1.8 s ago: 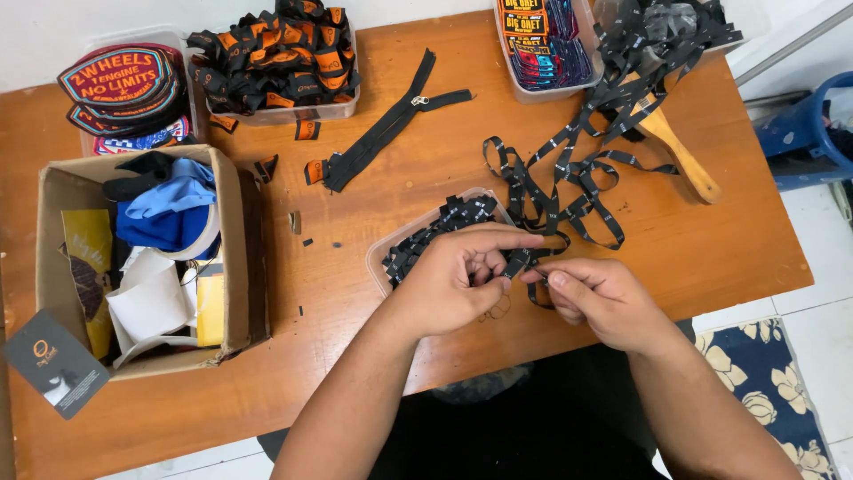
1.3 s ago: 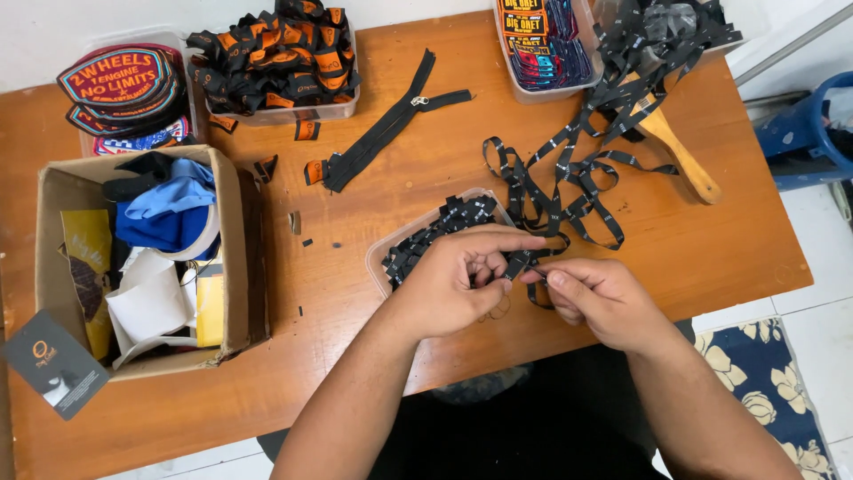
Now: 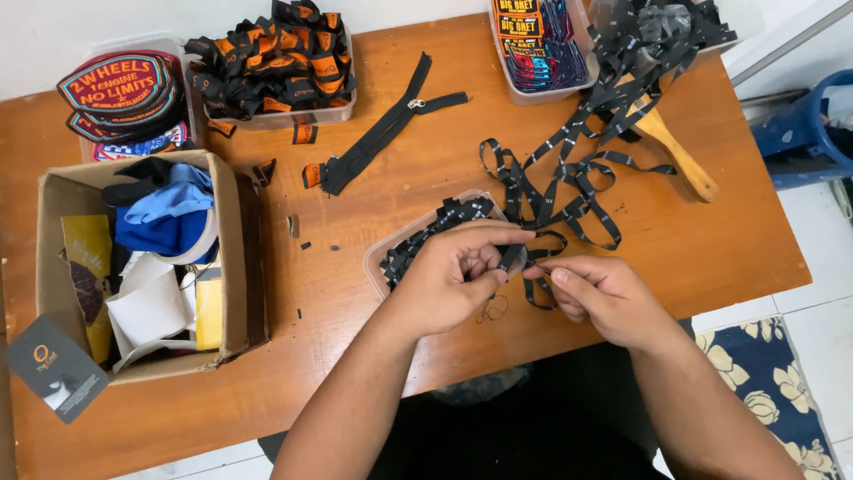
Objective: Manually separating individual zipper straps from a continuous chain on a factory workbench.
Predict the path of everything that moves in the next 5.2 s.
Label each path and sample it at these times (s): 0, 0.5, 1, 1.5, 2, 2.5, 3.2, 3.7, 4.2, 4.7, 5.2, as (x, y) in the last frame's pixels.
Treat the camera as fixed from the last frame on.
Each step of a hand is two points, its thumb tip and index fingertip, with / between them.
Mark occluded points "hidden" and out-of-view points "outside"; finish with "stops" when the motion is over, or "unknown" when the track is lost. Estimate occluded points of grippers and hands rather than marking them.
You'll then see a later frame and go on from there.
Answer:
long black label ribbon with white marks: (541, 208) (534, 205) (535, 205) (532, 203) (534, 202) (533, 202) (531, 197) stops
small thread snips: (545, 269) (542, 268) (540, 269) (547, 271) (550, 265) (553, 255) (569, 234) (574, 227) (571, 221) (555, 285) (547, 283)
left hand: (499, 275)/(528, 236) (498, 280)/(532, 245) (497, 280)/(533, 244) (491, 239)/(501, 227) (496, 244)/(508, 231) (505, 250)/(513, 236) (526, 262)/(526, 246) (525, 274)/(532, 249) (513, 283)/(531, 254) (512, 289)/(535, 254) (512, 291)/(534, 254)
right hand: (558, 275)/(529, 273) (551, 275)/(522, 270) (551, 275)/(524, 272) (559, 275)/(528, 275) (561, 270)/(531, 268) (563, 267)/(534, 257) (538, 247)/(538, 245) (543, 239)/(540, 236) (571, 234)/(544, 225) (565, 283)/(537, 291) (557, 285)/(531, 292)

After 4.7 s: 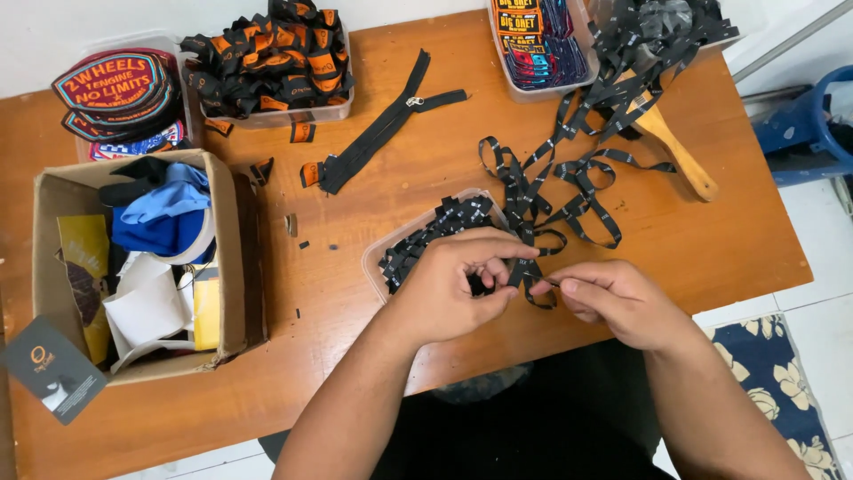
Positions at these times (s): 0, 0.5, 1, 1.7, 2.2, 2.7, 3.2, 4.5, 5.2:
left hand: (511, 289)/(534, 253) (511, 291)/(534, 253) (509, 292)/(534, 251) (513, 278)/(526, 242) (504, 267)/(518, 235) (508, 284)/(529, 243) (508, 287)/(531, 244) (505, 264)/(522, 246) (507, 279)/(529, 238)

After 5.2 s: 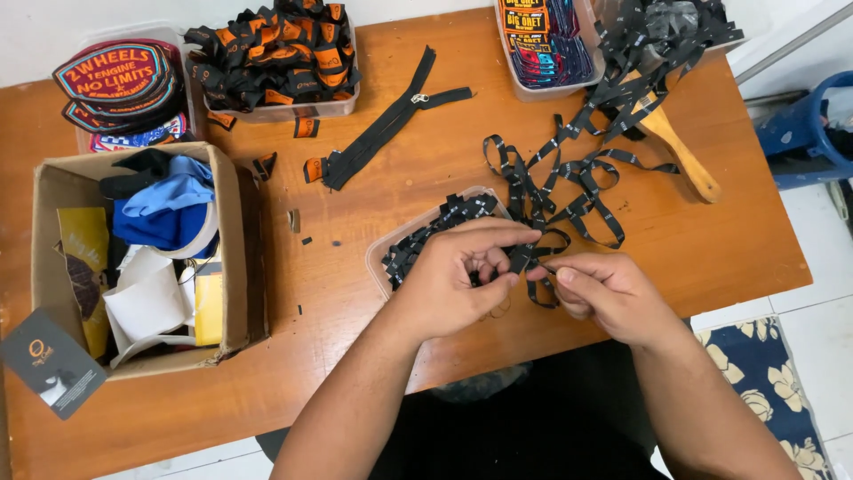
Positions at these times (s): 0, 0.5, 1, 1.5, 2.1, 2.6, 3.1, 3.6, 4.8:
left hand: (512, 276)/(535, 236) (512, 280)/(536, 237) (514, 283)/(538, 238) (506, 253)/(525, 237) (515, 277)/(533, 237) (515, 279)/(534, 240) (514, 279)/(536, 239) (491, 239)/(495, 223) (506, 281)/(536, 237)

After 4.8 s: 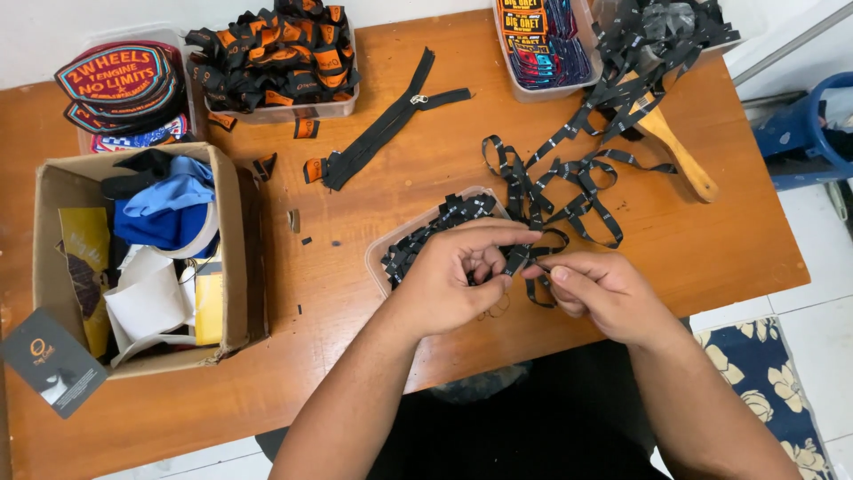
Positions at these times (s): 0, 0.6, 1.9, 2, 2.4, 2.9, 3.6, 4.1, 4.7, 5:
left hand: (504, 280)/(534, 236) (505, 283)/(534, 239) (509, 281)/(533, 234) (509, 280)/(533, 235) (510, 281)/(533, 237) (509, 280)/(531, 233) (502, 256)/(530, 227) (513, 280)/(533, 235) stops

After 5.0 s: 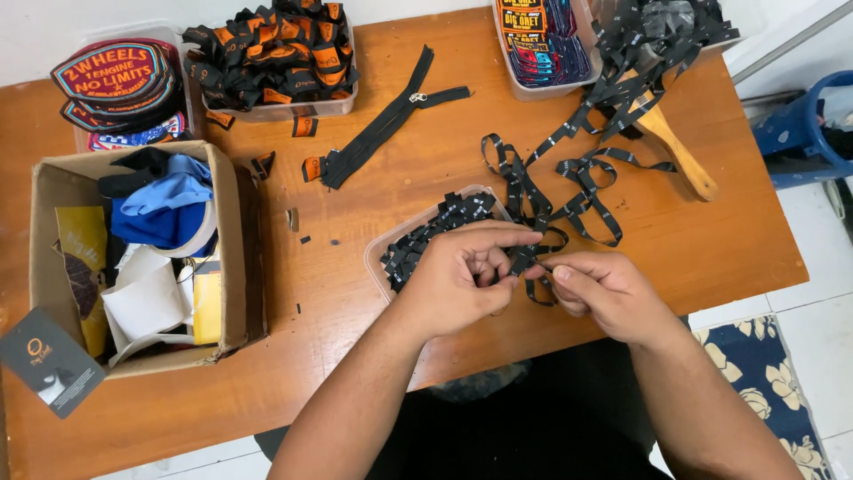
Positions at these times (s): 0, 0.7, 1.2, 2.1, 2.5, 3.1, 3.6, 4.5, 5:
left hand: (509, 281)/(534, 238) (515, 266)/(524, 229) (499, 256)/(523, 224) (509, 282)/(538, 238) (508, 283)/(536, 237) (505, 278)/(529, 233) (497, 252)/(524, 227) (504, 279)/(535, 233) (505, 279)/(536, 232)

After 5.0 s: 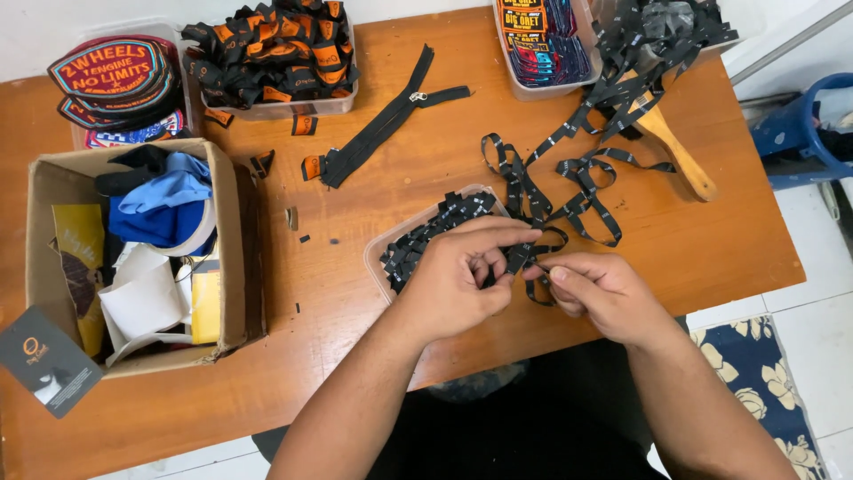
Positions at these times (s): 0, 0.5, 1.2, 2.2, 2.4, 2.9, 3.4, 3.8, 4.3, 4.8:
left hand: (505, 279)/(536, 232) (506, 282)/(537, 234) (508, 263)/(529, 229) (511, 277)/(536, 234) (512, 278)/(537, 235) (514, 263)/(526, 231) (501, 254)/(523, 226) (508, 265)/(526, 225) (504, 267)/(528, 226) (504, 272)/(534, 232)

